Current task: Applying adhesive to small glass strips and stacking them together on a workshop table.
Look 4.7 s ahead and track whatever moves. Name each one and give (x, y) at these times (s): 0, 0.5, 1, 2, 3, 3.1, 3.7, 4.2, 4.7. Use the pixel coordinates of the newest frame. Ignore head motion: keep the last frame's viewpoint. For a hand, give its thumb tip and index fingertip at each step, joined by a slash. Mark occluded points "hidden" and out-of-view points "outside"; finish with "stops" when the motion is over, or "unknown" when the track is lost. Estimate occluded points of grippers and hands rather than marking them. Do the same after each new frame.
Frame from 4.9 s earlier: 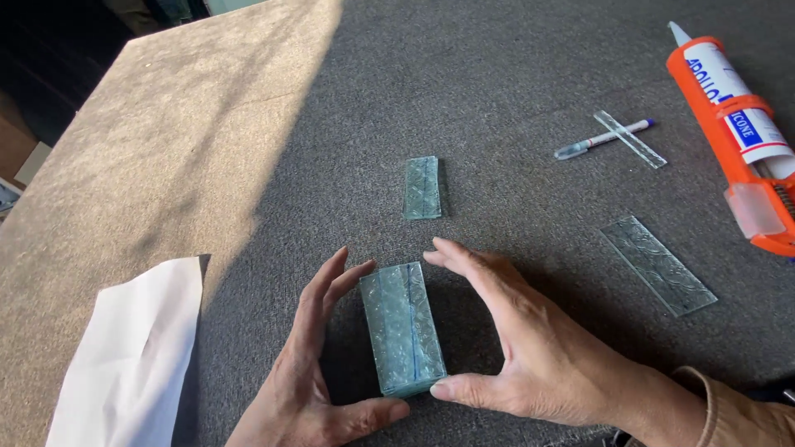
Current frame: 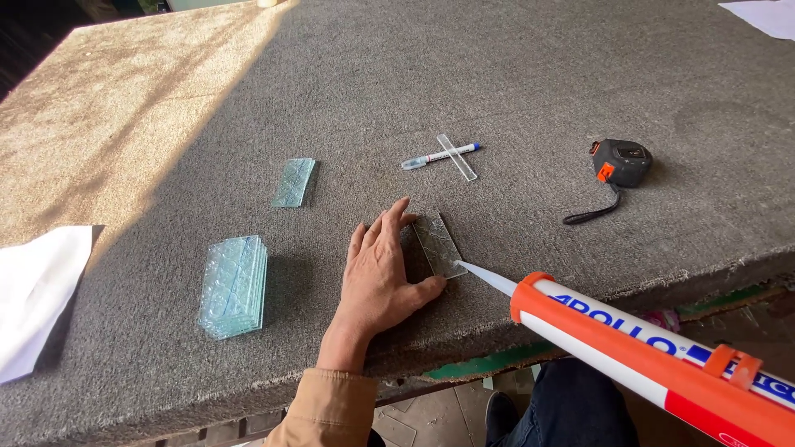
orange caulking gun with silicone tube: hidden hidden (718, 174) (566, 113) stops
narrow clear glass strip: (457, 158) (457, 158) (457, 158) (457, 158) (435, 255) (431, 265) (425, 265) (418, 241) (412, 224)
patterned rectangular glass plate: (439, 247) (439, 247) (439, 247) (439, 247) (387, 236) (387, 238) (385, 238) (387, 238) (392, 239)
left hand: (444, 286)/(404, 196) (443, 287)/(404, 197) (440, 301)/(415, 210) (439, 310)/(411, 217) (407, 296)/(362, 213) (408, 302)/(363, 212) (409, 303)/(368, 215) (408, 303)/(372, 219) (408, 305)/(374, 223)

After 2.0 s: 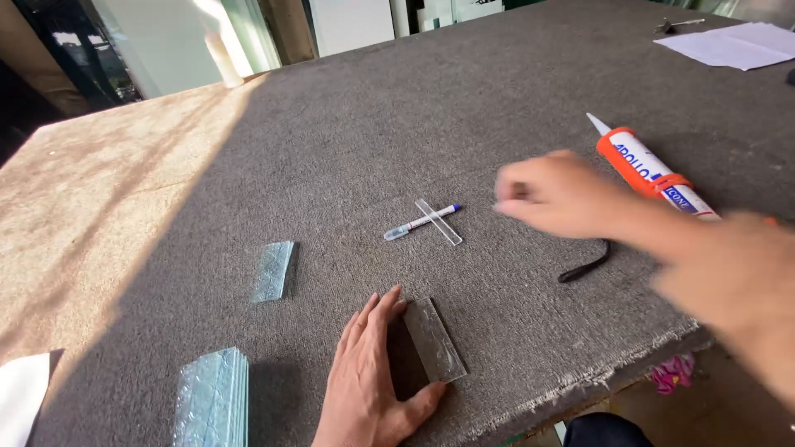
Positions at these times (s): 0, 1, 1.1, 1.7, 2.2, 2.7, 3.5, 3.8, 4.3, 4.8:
narrow clear glass strip: (439, 221) (428, 332) (425, 343) (418, 342) (407, 316) (398, 298) (416, 342) (426, 359) (422, 341) (443, 357)
patterned rectangular glass plate: (434, 340) (374, 331) (375, 330) (373, 331) (376, 330) (380, 330) (378, 332) (380, 331) (382, 332) (374, 334)
left hand: (443, 389)/(397, 291) (406, 382)/(346, 297) (408, 387)/(347, 295) (409, 388)/(352, 298) (408, 389)/(358, 301) (409, 390)/(360, 304) stops
right hand: (501, 207)/(512, 207) (472, 333)/(428, 327) (471, 336)/(429, 339) (469, 325)/(426, 341) (453, 310)/(412, 320) (438, 296)/(401, 301) (478, 329)/(420, 340) (485, 340)/(436, 359) (476, 327)/(429, 342) (491, 344)/(452, 346)

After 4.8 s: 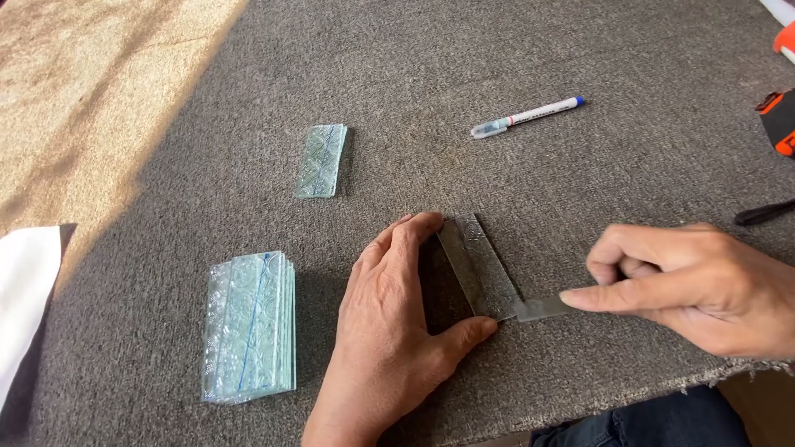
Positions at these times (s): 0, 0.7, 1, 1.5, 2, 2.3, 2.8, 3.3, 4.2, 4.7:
narrow clear glass strip: (551, 305) (511, 267) (498, 228) (515, 265) (529, 295) (513, 257) (554, 119) (558, 127) stops
patterned rectangular glass plate: (479, 267) (483, 269) (485, 268) (486, 269) (486, 267) (485, 269) (492, 281) (492, 283) (486, 278) (484, 278)
patterned glass plate with blue line: (322, 160) (322, 160) (322, 160) (322, 160) (322, 160) (322, 160) (322, 160) (322, 160) (537, 263) (514, 271)
left hand: (493, 329)/(439, 224) (494, 329)/(442, 225) (494, 329)/(444, 227) (500, 333)/(440, 232) (501, 330)/(444, 228) (498, 330)/(443, 231) (496, 346)/(452, 236) (500, 349)/(453, 228) (496, 346)/(441, 212) (498, 354)/(460, 217)
right hand: (608, 294)/(558, 290) (577, 241)/(505, 244) (549, 227)/(496, 217) (578, 259)/(517, 245) (580, 283)/(527, 279) (567, 261)/(514, 245) (562, 133)/(554, 114) (337, 216)/(316, 116) (557, 334)/(515, 228) (534, 339)/(492, 242)

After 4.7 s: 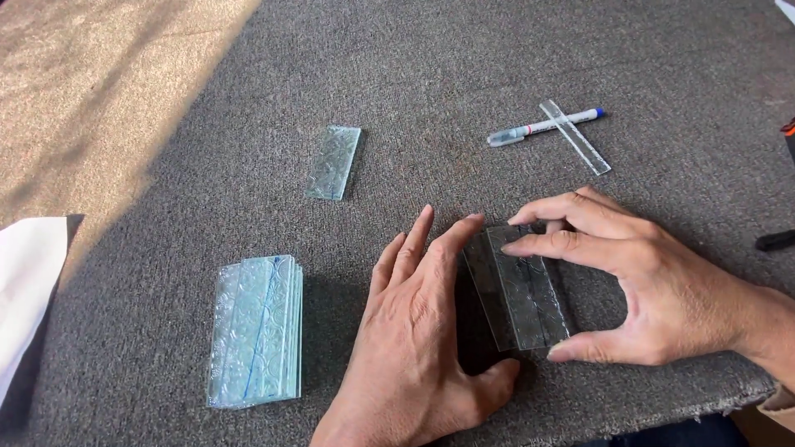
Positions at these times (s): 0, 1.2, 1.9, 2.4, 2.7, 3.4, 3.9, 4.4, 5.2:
patterned rectangular glass plate: (499, 292) (500, 297) (502, 296) (506, 291) (505, 291) (514, 298) (513, 292) (508, 290) (520, 287)
left hand: (510, 371)/(478, 228) (515, 369)/(488, 224) (530, 358)/(485, 218) (532, 358)/(489, 225) (531, 360)/(493, 238) (534, 375)/(468, 197) (447, 305)/(438, 198) (435, 303)/(436, 195) (443, 286)/(436, 210)
right hand: (547, 358)/(508, 254) (549, 356)/(508, 258) (548, 354)/(506, 261) (545, 349)/(506, 266) (544, 350)/(503, 269) (549, 366)/(497, 259) (548, 367)/(507, 201) (536, 352)/(481, 207) (544, 347)/(481, 204)

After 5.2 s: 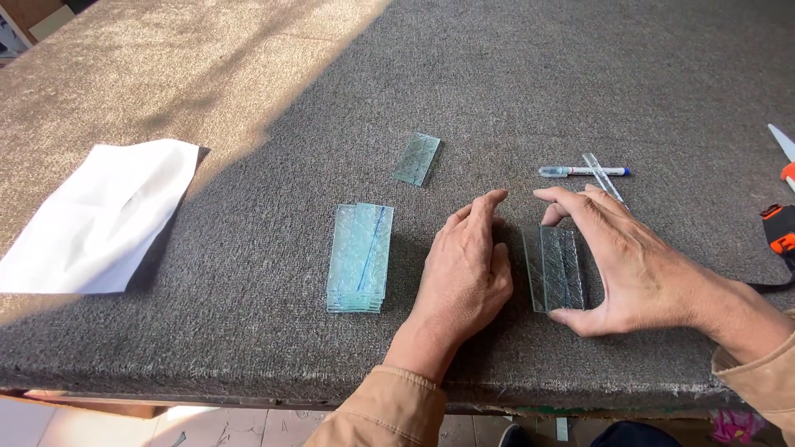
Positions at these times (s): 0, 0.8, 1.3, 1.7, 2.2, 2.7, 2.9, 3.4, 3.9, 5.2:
patterned rectangular glass plate: (549, 268) (387, 220) (363, 232) (362, 232) (357, 233) (351, 241) stops
patterned glass plate with blue line: (562, 267) (402, 221) (377, 231) (376, 232) (370, 233) (364, 241) stops
left hand: (494, 254)/(502, 196) (341, 341)/(299, 326) (345, 339)/(310, 318) (344, 345)/(319, 320) (344, 347)/(323, 323) (393, 301)/(293, 276) (396, 283)/(299, 269) (382, 279)/(317, 273) (384, 279)/(323, 275) (383, 274)/(311, 271)
right hand: (557, 322)/(535, 199) (395, 282)/(371, 142) (373, 288)/(341, 156) (375, 287)/(337, 156) (372, 293)/(330, 154) (362, 192)/(349, 130) (377, 193)/(358, 141) (395, 187)/(371, 127) (392, 198)/(367, 128) (396, 211)/(367, 184)

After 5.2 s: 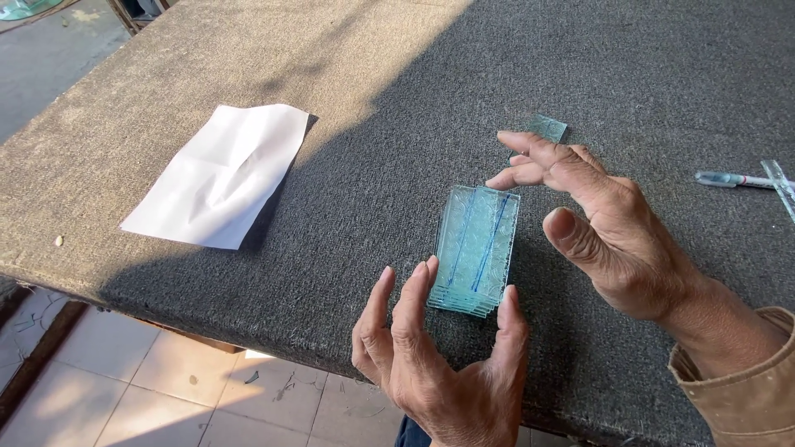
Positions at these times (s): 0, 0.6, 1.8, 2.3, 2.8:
left hand: (502, 285)/(426, 270) (497, 312)/(394, 264) (669, 261)/(660, 211) unknown
right hand: (561, 225)/(497, 179) (560, 181)/(522, 122) (684, 273)/(706, 215) unknown

